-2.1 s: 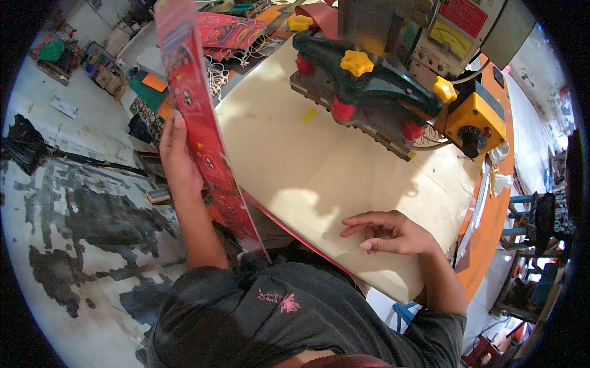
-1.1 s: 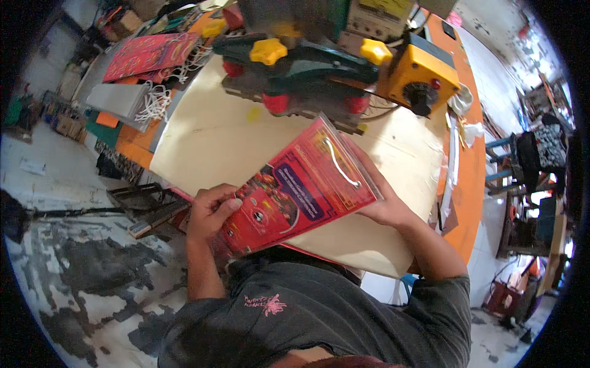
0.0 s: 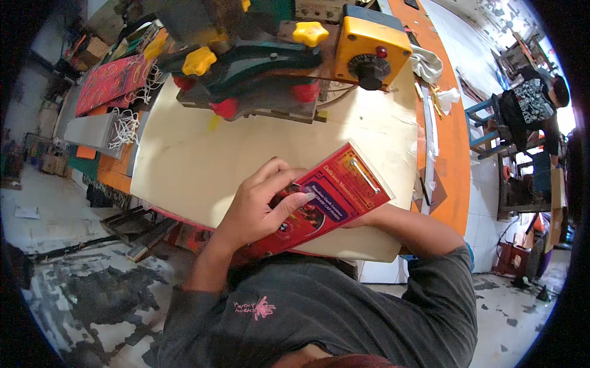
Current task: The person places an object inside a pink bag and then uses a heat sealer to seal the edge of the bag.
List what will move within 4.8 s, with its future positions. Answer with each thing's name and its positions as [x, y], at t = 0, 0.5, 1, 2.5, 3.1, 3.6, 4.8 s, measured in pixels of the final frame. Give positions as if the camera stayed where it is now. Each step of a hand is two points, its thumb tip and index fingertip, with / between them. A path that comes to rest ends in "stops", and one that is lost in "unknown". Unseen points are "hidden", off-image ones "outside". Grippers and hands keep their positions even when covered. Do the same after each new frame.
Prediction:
red printed hanger bag with white cord: [309, 210] [284, 216] [231, 218] [239, 222] [244, 224] stops
left hand: [309, 199]/[307, 176] [290, 191]/[285, 185] [235, 159]/[228, 133] [265, 147]/[262, 127] stops
right hand: [314, 226]/[299, 190] [309, 227]/[291, 199] [304, 228]/[287, 213] [308, 227]/[291, 213] stops

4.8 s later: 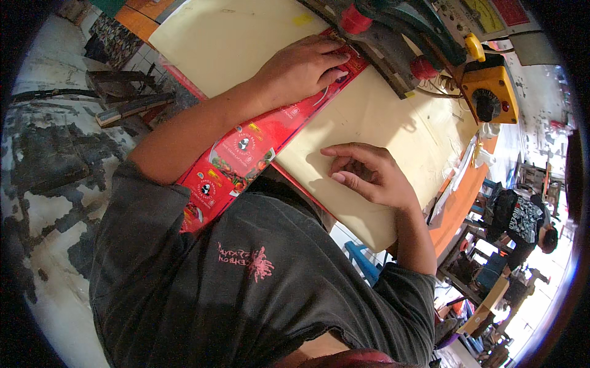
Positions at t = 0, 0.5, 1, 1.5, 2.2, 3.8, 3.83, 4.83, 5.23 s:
red printed hanger bag with white cord: [260, 136] [259, 140] [262, 142] [262, 142] [262, 141] [259, 137] [259, 136] [264, 150] [293, 135]
left hand: [340, 76]/[346, 58] [322, 96]/[331, 79] [319, 104]/[329, 91] [321, 105]/[330, 90] [320, 105]/[330, 90] [328, 96]/[329, 52] [327, 96]/[329, 52] [321, 128]/[340, 86] [318, 143]/[347, 105]
right hand: [338, 176]/[328, 154] [339, 177]/[329, 155] [339, 177]/[329, 155] [338, 178]/[328, 154] [339, 178]/[328, 155] [338, 178]/[328, 156] [339, 178]/[328, 155] [374, 137]/[374, 128] [384, 124]/[389, 113]

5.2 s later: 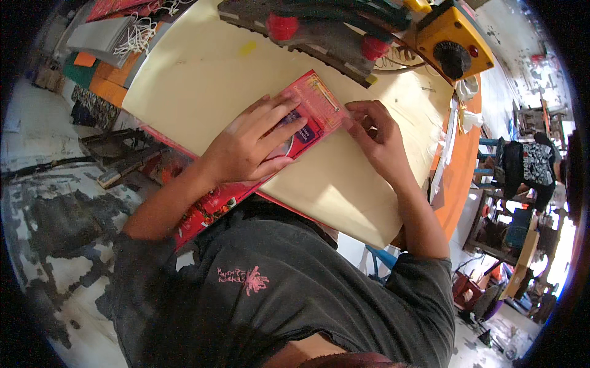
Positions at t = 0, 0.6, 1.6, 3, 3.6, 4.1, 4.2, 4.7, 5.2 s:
red printed hanger bag with white cord: [263, 161] [268, 155] [266, 165] [284, 158] [288, 160] [283, 161] [283, 161] [282, 159] [276, 153]
left hand: [289, 161]/[303, 118] [285, 162]/[301, 126] [281, 181]/[304, 149] [284, 170]/[306, 131] [282, 174]/[304, 141] [283, 174]/[304, 142] [283, 174]/[304, 142] [285, 170]/[304, 136] [284, 166]/[296, 129]
right hand: [350, 123]/[352, 111] [360, 131]/[357, 127] [377, 111]/[382, 110] [346, 149]/[339, 115] [358, 158]/[333, 108] [359, 149]/[339, 121] [361, 146]/[342, 125] [356, 152]/[363, 158] [353, 171]/[366, 169]

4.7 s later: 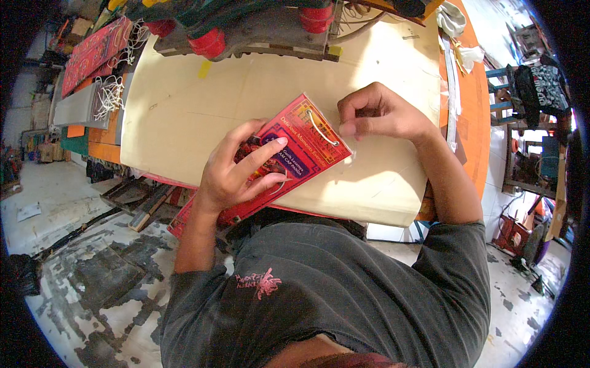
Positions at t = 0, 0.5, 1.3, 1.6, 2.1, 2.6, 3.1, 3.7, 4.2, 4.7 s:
red printed hanger bag with white cord: [273, 167] [265, 163] [244, 147] [214, 131] [201, 125] [200, 124] [116, 160] [97, 180] [100, 171] [85, 200]
left hand: [282, 175]/[285, 138] [279, 171]/[276, 133] [221, 132]/[214, 119] [174, 127]/[164, 113] [149, 131]/[138, 117] [155, 131]/[140, 122] [84, 128]/[119, 124] [68, 148]/[103, 142] [68, 136]/[100, 134] [77, 169]/[104, 164]
right hand: [346, 137]/[358, 139] [349, 158]/[365, 149] [342, 152]/[347, 147] [344, 149]/[348, 146] stops

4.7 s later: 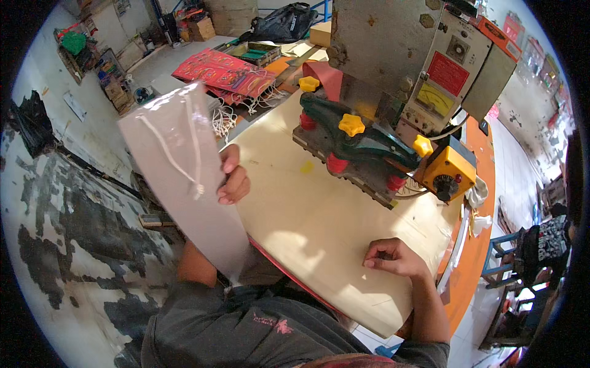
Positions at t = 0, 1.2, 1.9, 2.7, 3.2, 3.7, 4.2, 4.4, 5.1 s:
red printed hanger bag with white cord: [189, 179] [267, 219] [292, 176] [206, 57] [225, 80] stops
left hand: [201, 156]/[224, 174] [308, 226]/[295, 205] [298, 274]/[292, 254] [195, 74]/[192, 63] [204, 99]/[195, 95] [202, 113]/[196, 108] [201, 113]/[199, 107] [199, 115]/[203, 100] [202, 121]/[202, 111]
right hand: [368, 265]/[368, 263] [360, 269]/[350, 259] [365, 269]/[359, 263] [339, 285]/[328, 258] [340, 284]/[330, 265] [341, 284]/[330, 266] [342, 284]/[331, 269] stops

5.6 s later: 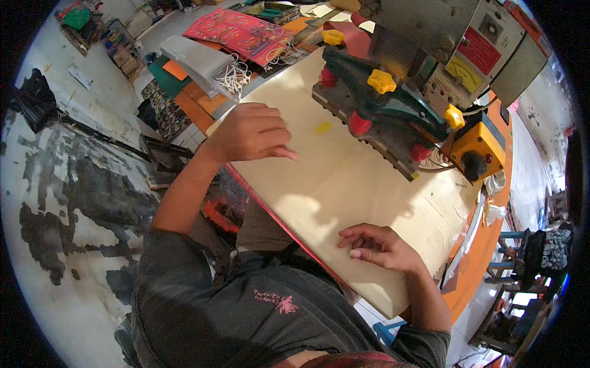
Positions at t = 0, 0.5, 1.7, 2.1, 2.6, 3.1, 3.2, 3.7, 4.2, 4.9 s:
red printed hanger bag with white cord: [205, 72] [254, 146] [282, 151] [249, 142] [222, 100] [300, 148] [313, 160] [357, 214] [378, 220] [381, 227]
left hand: [292, 157]/[283, 140] [354, 192]/[340, 173] [209, 156]/[230, 160] [223, 136]/[227, 118] [204, 149]/[214, 133] [243, 190]/[243, 179] [249, 197]/[250, 186] [269, 220]/[270, 210] [291, 226]/[293, 220] [329, 230]/[333, 214]
right hand: [355, 254]/[345, 235] [357, 251]/[347, 225] [375, 233]/[363, 231] [361, 258]/[348, 241] [356, 253]/[342, 234] [361, 245]/[346, 231] [373, 235]/[363, 214] [389, 222]/[395, 191] [382, 219]/[392, 196] [361, 228]/[372, 199]

